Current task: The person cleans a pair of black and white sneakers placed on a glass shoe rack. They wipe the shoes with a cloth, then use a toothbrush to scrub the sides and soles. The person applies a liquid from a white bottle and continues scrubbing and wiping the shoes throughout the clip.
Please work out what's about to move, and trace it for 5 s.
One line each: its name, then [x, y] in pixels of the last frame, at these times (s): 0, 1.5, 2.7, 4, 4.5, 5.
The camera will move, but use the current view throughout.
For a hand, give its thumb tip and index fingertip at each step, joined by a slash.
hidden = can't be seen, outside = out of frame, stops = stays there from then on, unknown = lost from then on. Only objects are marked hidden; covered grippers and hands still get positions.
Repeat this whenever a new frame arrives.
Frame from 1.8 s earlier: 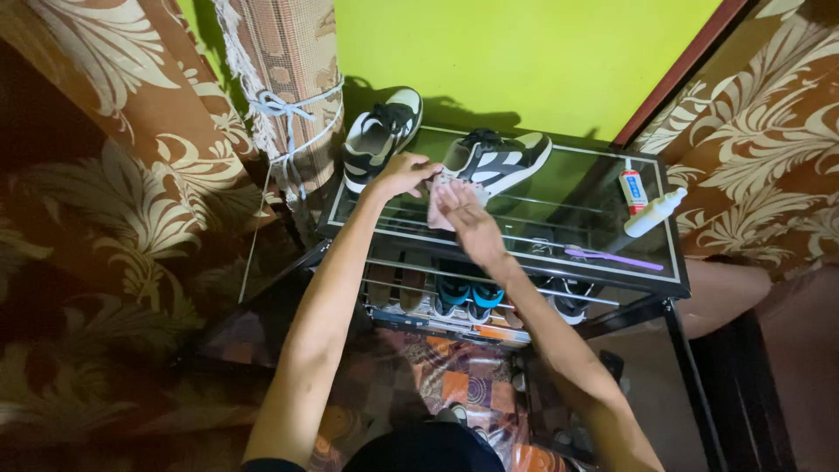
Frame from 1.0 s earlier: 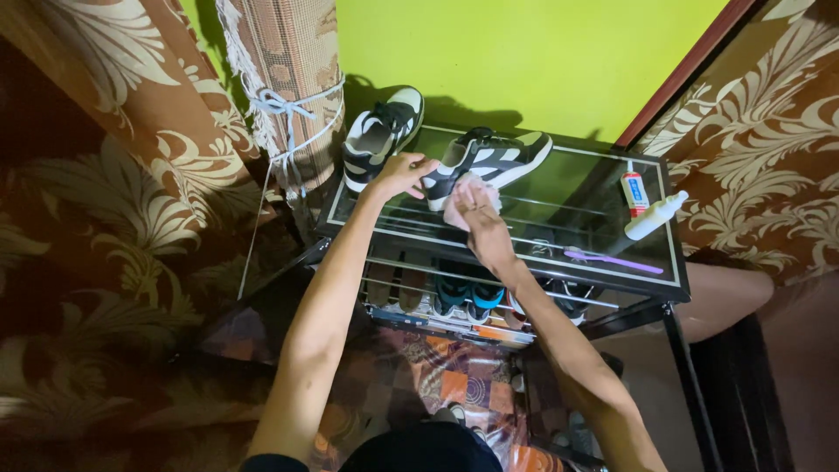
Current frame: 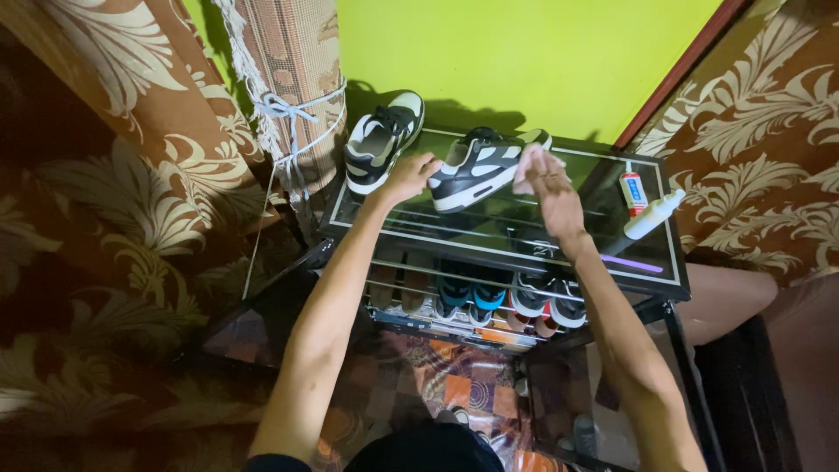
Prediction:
pink cloth: [534, 168] [505, 185] [559, 172] [553, 167] [499, 199] [536, 182]
left hand: [439, 163]/[436, 164] [465, 182]/[452, 150] [463, 181]/[453, 152] [461, 179]/[451, 151] [458, 173]/[447, 146] [470, 176]/[459, 164]
right hand: [540, 181]/[527, 168] [513, 206]/[499, 175] [545, 184]/[566, 161] [553, 195]/[553, 156] [500, 214]/[481, 191] [542, 213]/[537, 168]

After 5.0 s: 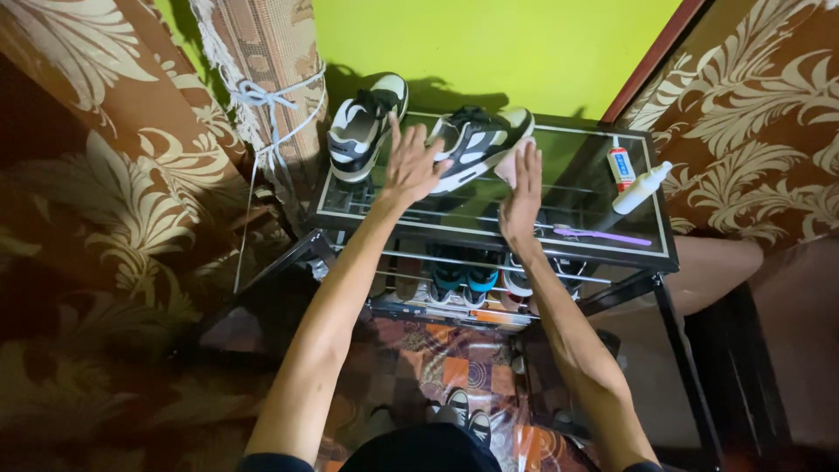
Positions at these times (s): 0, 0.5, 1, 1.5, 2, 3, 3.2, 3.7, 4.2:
black and white sneaker: [475, 144] [459, 129] [450, 129] [442, 124] [442, 123] [450, 125] [449, 130] [462, 153] [477, 148]
pink cloth: [515, 161] [455, 182] [474, 179] [452, 171] [451, 172] [454, 183] [452, 200] [517, 148] [460, 164]
left hand: [449, 159]/[437, 147] [454, 152]/[435, 152] [446, 152]/[426, 151] [444, 152]/[420, 150] [451, 158]/[421, 149] [440, 150]/[423, 156] [437, 152]/[422, 157] [429, 161]/[421, 153] [429, 157]/[424, 153]
right hand: [523, 193]/[515, 146] [465, 201]/[449, 174] [479, 194]/[471, 167] [459, 183]/[449, 171] [454, 181]/[448, 179] [456, 205]/[434, 189] [456, 222]/[433, 210] [526, 165]/[514, 137] [457, 183]/[442, 170]

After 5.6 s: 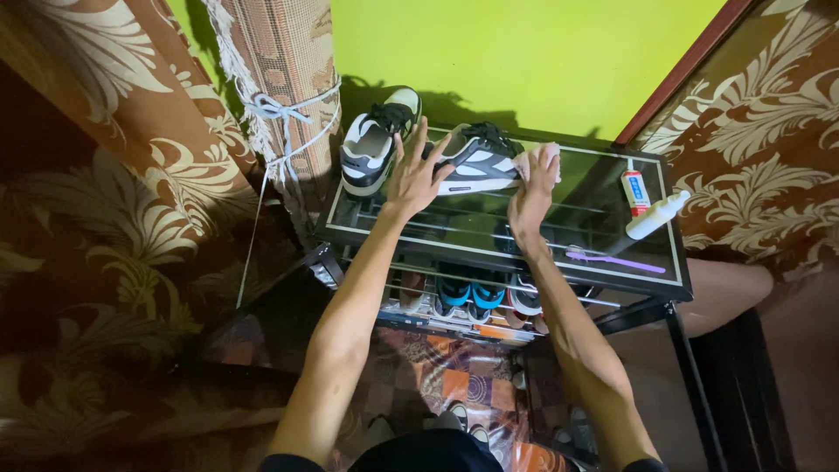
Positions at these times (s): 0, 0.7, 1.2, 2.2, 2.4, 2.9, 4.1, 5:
pink cloth: [537, 164] [555, 150] [540, 166] [559, 187] [558, 185] [557, 180] [569, 193] [569, 193]
left hand: [454, 163]/[450, 133] [452, 151]/[439, 129] [453, 154]/[437, 139] [460, 167]/[436, 156] [463, 167]/[441, 152] [471, 177]/[439, 150] [452, 194]/[449, 170] [489, 203]/[479, 181]
right hand: [526, 183]/[529, 151] [547, 150]/[555, 129] [529, 188]/[532, 160] [577, 194]/[586, 174] [579, 195]/[589, 161] [546, 195]/[542, 165] [579, 195]/[578, 181] [666, 177]/[663, 181]

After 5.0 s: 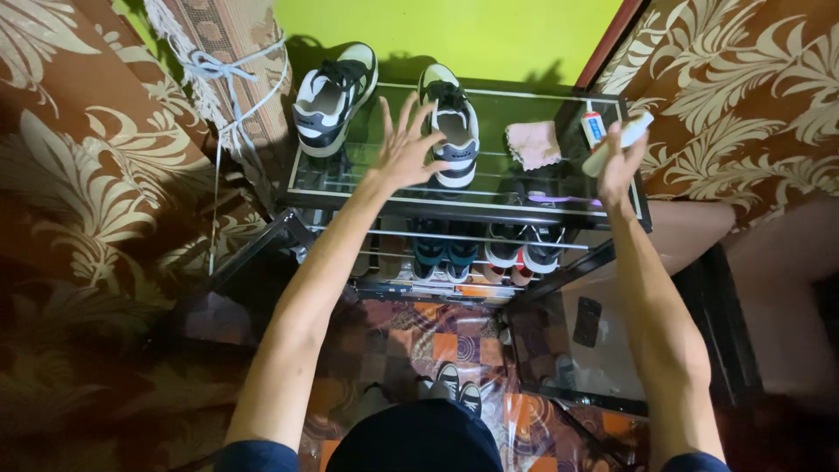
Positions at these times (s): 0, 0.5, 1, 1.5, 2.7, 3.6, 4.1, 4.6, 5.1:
white spray bottle: [615, 146] [565, 193] [556, 188] [532, 195] [594, 151] [596, 148] [594, 155] stops
purple toothbrush: [574, 199] [574, 199] [574, 199] [574, 199] [574, 199] [574, 199] [561, 200] [518, 202] [500, 190]
left hand: [452, 161]/[440, 139] [486, 141]/[462, 130] [489, 123]/[464, 121] [490, 121]/[463, 120] [482, 158]/[457, 143] [471, 154]/[454, 142] [475, 156]/[459, 146] [471, 156]/[453, 149] [460, 159]/[445, 150]
right hand: [623, 117]/[621, 122] [589, 137]/[556, 185] [573, 144]/[552, 182] [543, 149]/[522, 191] [576, 143]/[603, 133] [576, 157]/[626, 141] [557, 193]/[562, 193] [513, 200]/[517, 192] [502, 188]/[506, 189]

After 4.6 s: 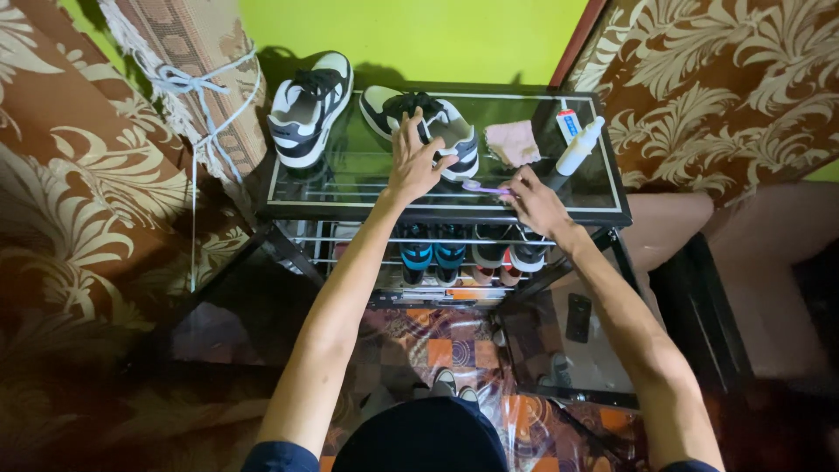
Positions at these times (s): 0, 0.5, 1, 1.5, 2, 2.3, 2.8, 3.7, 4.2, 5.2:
purple toothbrush: [503, 191] [484, 180] [468, 172] [458, 175] [482, 172] [477, 169] [471, 172] [468, 166] [490, 160] [474, 166]
left hand: [458, 156]/[440, 149] [447, 159]/[432, 150] [446, 159]/[430, 152] [447, 159]/[429, 153] [448, 161]/[429, 152] [452, 161]/[434, 147] [447, 162]/[429, 149] [445, 157]/[428, 147] [438, 155]/[424, 145] [429, 168]/[414, 147]
right hand: [501, 196]/[505, 189] [490, 185]/[494, 186] [478, 179]/[487, 184] [478, 181]/[488, 185] [495, 180]/[503, 183] [490, 180]/[497, 184] [483, 179]/[488, 186] [473, 179]/[478, 181] [482, 173]/[490, 176] [471, 181]/[478, 182]

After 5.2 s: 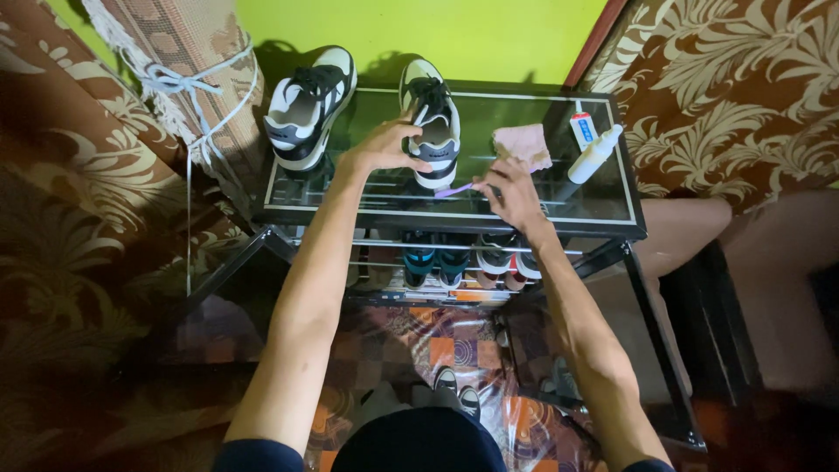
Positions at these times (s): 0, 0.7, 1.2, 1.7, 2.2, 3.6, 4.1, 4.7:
purple toothbrush: [476, 185] [471, 177] [469, 178] [495, 174] [458, 204] [449, 189] [451, 181] [465, 156]
left hand: [431, 172]/[416, 149] [426, 175]/[413, 150] [422, 177]/[421, 149] [425, 178]/[417, 150] [428, 174]/[416, 147] [436, 171]/[421, 139] [435, 168]/[421, 134] [438, 169]/[421, 132]
right hand: [474, 186]/[481, 187] [470, 177]/[476, 180] [470, 179]/[473, 179] [500, 186]/[503, 185] [454, 215]/[457, 198] [443, 194]/[450, 180] [444, 187]/[452, 173] [463, 169]/[467, 146]

